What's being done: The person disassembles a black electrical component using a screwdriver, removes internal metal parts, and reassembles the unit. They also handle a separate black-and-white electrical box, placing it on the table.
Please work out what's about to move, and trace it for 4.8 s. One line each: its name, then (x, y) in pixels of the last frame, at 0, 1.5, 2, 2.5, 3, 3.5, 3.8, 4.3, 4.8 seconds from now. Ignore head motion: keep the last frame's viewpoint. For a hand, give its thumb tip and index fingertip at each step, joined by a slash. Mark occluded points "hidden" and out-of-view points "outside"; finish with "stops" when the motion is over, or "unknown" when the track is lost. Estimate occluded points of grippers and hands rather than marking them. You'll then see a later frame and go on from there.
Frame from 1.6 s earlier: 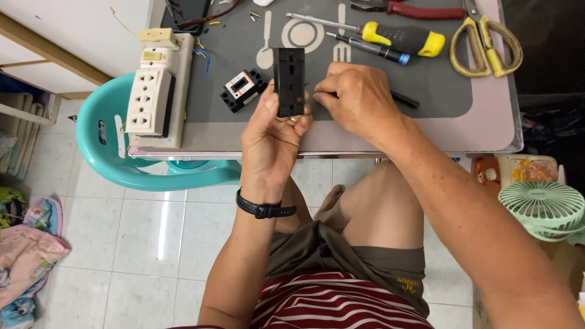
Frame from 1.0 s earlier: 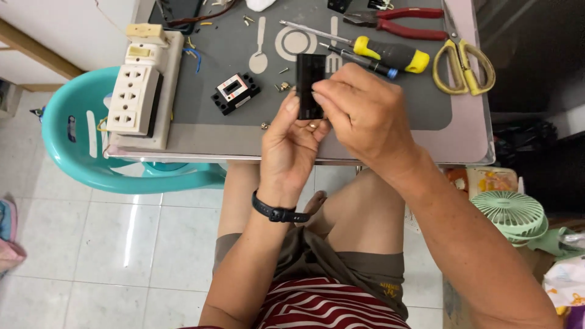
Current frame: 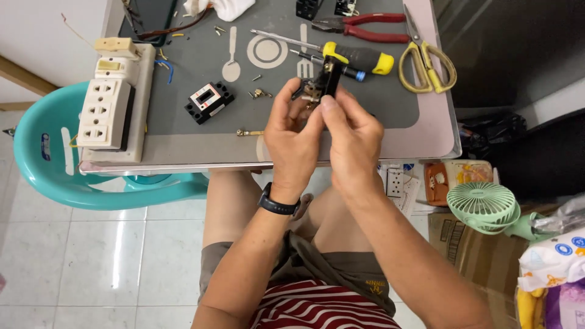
black circuit breaker base with metal contacts: (324, 82) (317, 76) (312, 81) (319, 83) (324, 84) (332, 93) (340, 94) (354, 92) (368, 101)
small black screwdriver: (355, 110) (355, 110) (370, 102) (366, 101) (369, 97) (381, 98) (383, 108) (387, 111) (389, 112)
left hand: (321, 107)/(295, 79) (309, 95)/(308, 82) (304, 103)/(303, 86) (311, 105)/(307, 86) (316, 109)/(306, 86) (325, 114)/(312, 89) (337, 118)/(314, 85) (346, 120)/(324, 77) (354, 127)/(346, 79)
right hand: (320, 101)/(324, 82) (360, 95)/(361, 67) (369, 105)/(373, 97) (376, 99)/(377, 95) (383, 95)/(378, 95) (404, 82)/(387, 104) (398, 99)/(386, 122) (407, 93)/(387, 116) (400, 101)/(382, 113)

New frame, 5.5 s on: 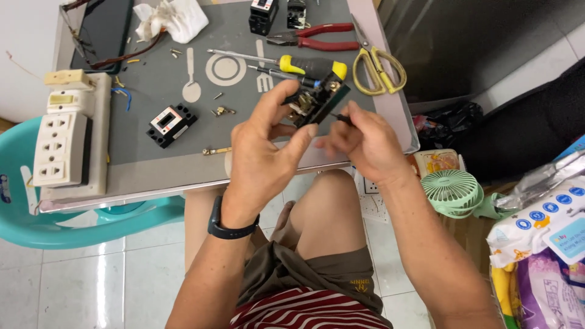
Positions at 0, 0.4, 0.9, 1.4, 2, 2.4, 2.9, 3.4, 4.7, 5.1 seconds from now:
black circuit breaker base with metal contacts: (319, 101) (320, 101) (327, 96) (317, 98) (305, 89) (301, 92) (302, 94) (289, 97) (278, 131) (275, 135)
small black screwdriver: (343, 118) (342, 116) (342, 114) (337, 112) (328, 110) (326, 112) (328, 112) (317, 119) (306, 104) (306, 104)
left hand: (310, 128)/(295, 86) (307, 126)/(298, 85) (315, 124)/(303, 82) (307, 123)/(293, 83) (299, 117)/(277, 75) (297, 120)/(276, 79) (297, 122)/(273, 82) (285, 123)/(262, 82) (266, 142)/(263, 105) (265, 151)/(260, 105)
right hand: (352, 104)/(341, 125) (351, 104)/(340, 120) (353, 108)/(341, 121) (345, 102)/(344, 126) (337, 107)/(333, 122) (335, 108)/(338, 125) (334, 104)/(340, 126) (324, 116)/(322, 137) (292, 140)/(299, 116) (292, 145)/(293, 114)

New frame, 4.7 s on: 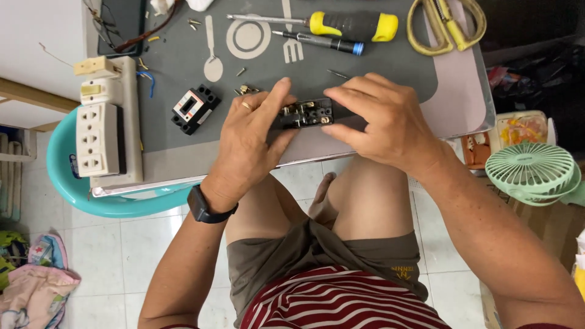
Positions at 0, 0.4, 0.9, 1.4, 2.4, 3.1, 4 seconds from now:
black circuit breaker base with metal contacts: (304, 113) (301, 117) (297, 117) (298, 116) (284, 121) (299, 114) (300, 114)
long brass contact strip: (230, 144) (230, 144) (230, 144) (230, 144) (230, 144) (230, 144) (273, 128)
left hand: (293, 125)/(285, 84) (292, 135)/(281, 83) (292, 129)/(273, 88) (294, 127)/(276, 95) (293, 129)/(267, 87) (209, 155)/(207, 140) (263, 138)/(265, 126)
right hand: (322, 122)/(330, 93) (323, 127)/(322, 91) (306, 127)/(300, 109) (307, 126)/(300, 81) (297, 116)/(288, 93) (328, 125)/(306, 86) (321, 119)/(312, 92)

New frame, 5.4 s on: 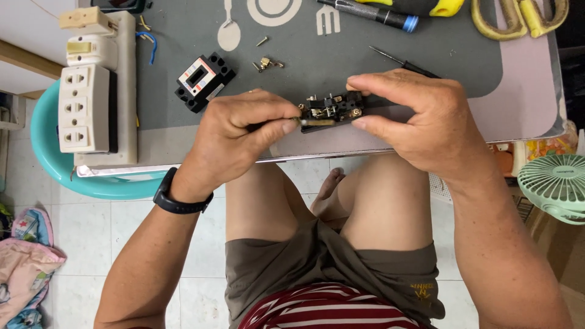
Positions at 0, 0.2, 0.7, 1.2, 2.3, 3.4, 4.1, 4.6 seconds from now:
long brass contact strip: (315, 122) (325, 125) (328, 123) (326, 123) (323, 122) (325, 126) stops
left hand: (296, 125)/(302, 118) (306, 124)/(312, 120) (307, 123)/(316, 119) (307, 121)/(312, 116) (307, 122)/(311, 117) (308, 127)/(311, 120) (305, 131)/(307, 124) (305, 133)/(308, 121)
right hand: (357, 117)/(350, 81) (356, 117)/(351, 81) (355, 119)/(351, 80) (357, 119)/(351, 84) (346, 118)/(341, 87) stops

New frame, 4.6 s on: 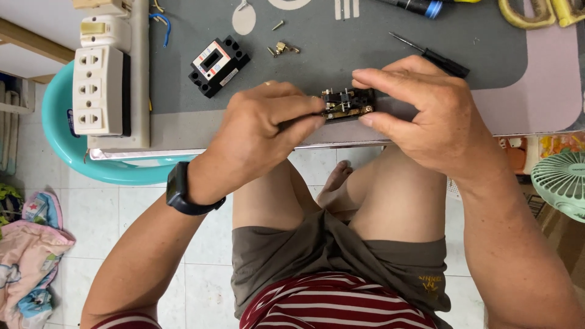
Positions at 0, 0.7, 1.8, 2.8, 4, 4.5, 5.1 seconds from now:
black circuit breaker base with metal contacts: (346, 104) (343, 105) (347, 98) (342, 90) (354, 98) stops
long brass contact strip: (341, 115) (340, 116) (339, 106) (352, 91) (357, 85) stops
left hand: (320, 120)/(324, 108) (313, 114)/(309, 127) (314, 104)/(320, 94) (348, 135)/(313, 82) (285, 51)/(278, 64) (281, 75)/(290, 58) (224, 83)/(192, 30)
right hand: (366, 115)/(356, 75) (367, 114)/(357, 74) (367, 119)/(371, 82) (357, 132)/(371, 92) (373, 113)/(374, 52) (369, 114)/(374, 54) (369, 109)/(377, 62)

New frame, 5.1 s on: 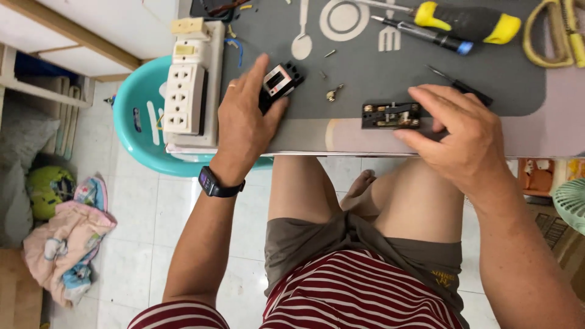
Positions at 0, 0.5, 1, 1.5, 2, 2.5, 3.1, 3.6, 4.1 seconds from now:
black circuit breaker base with metal contacts: (391, 115) (397, 125) (392, 122) (394, 120) (399, 125) (393, 126) (388, 126) (387, 125) (394, 124)
black-and-white circuit breaker cover: (280, 83) (400, 110) (406, 95) (401, 91) (408, 111) (401, 113) (393, 114) (389, 112) (395, 107)
left hand: (281, 99)/(264, 59) (393, 129)/(401, 88) (392, 117)/(401, 75) (376, 114)/(386, 66) (394, 124)/(414, 96) (384, 129)/(405, 104) (376, 127)/(395, 104) (367, 128)/(387, 102) (369, 128)/(384, 88)
right hand: (402, 127)/(412, 91) (404, 134)/(418, 101) (403, 137)/(428, 76) (411, 137)/(433, 70) (420, 136)/(446, 61) (414, 134)/(436, 67) (414, 132)/(426, 66) (413, 133)/(411, 88) (409, 135)/(416, 84)

